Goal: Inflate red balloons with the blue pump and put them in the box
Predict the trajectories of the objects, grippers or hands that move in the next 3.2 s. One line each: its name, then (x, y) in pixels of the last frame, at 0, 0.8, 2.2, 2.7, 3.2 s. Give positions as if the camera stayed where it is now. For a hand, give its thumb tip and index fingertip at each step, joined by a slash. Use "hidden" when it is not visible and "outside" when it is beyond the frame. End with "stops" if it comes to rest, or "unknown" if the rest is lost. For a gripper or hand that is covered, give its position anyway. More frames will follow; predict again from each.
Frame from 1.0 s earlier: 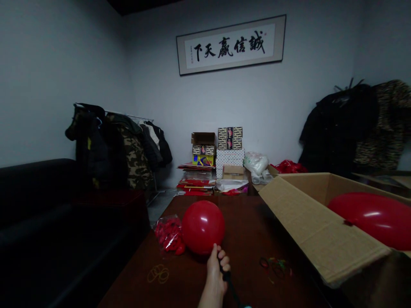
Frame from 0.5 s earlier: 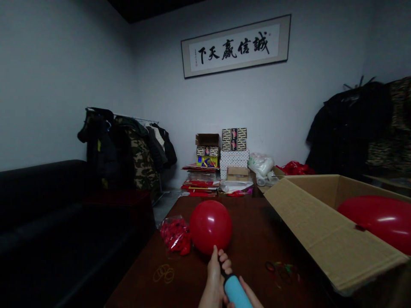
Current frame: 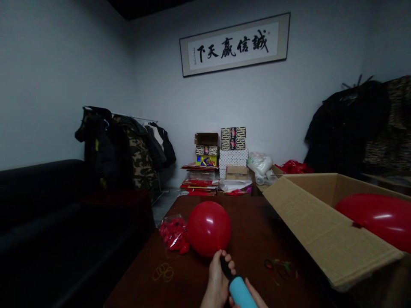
red balloon: (209, 228) (204, 234) (208, 238) (195, 213) (198, 223)
blue hand pump with black nozzle: (239, 290) (241, 291) (243, 289) (239, 300) (241, 294)
left hand: (222, 249)/(223, 255) (221, 248)/(223, 250) (225, 238)/(226, 246) (214, 224)/(215, 232) (218, 231)/(219, 238)

